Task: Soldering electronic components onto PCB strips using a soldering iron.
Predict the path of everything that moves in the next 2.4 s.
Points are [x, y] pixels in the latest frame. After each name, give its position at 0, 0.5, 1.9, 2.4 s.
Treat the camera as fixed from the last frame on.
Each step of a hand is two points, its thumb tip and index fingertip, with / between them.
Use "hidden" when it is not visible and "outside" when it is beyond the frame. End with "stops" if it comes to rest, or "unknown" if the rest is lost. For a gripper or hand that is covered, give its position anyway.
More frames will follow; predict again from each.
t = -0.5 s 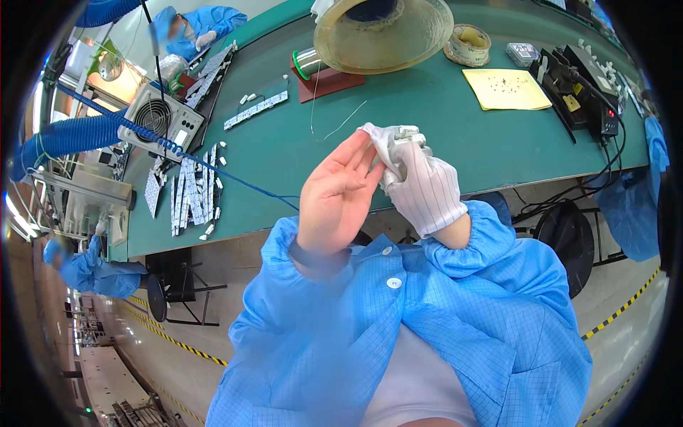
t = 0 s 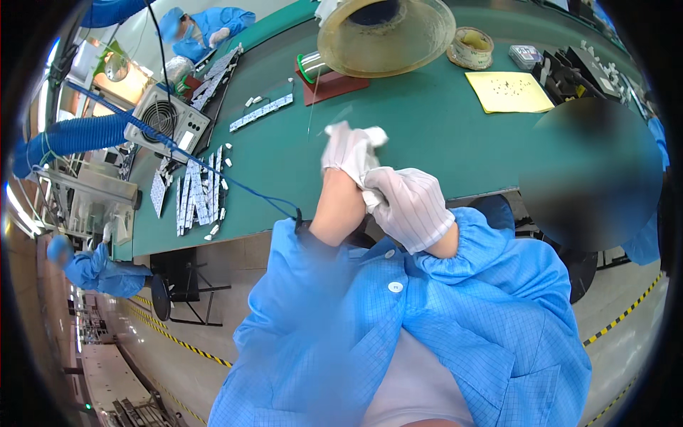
white work glove: [351, 153] [354, 162] [340, 182] [305, 191]
left hand: [377, 166]/[379, 144] [394, 147]/[395, 137] [373, 165]/[370, 153] [317, 162]/[322, 138]
right hand: [371, 189]/[374, 185] [364, 218]/[363, 210] [351, 239]/[359, 231] [340, 267]/[346, 250]

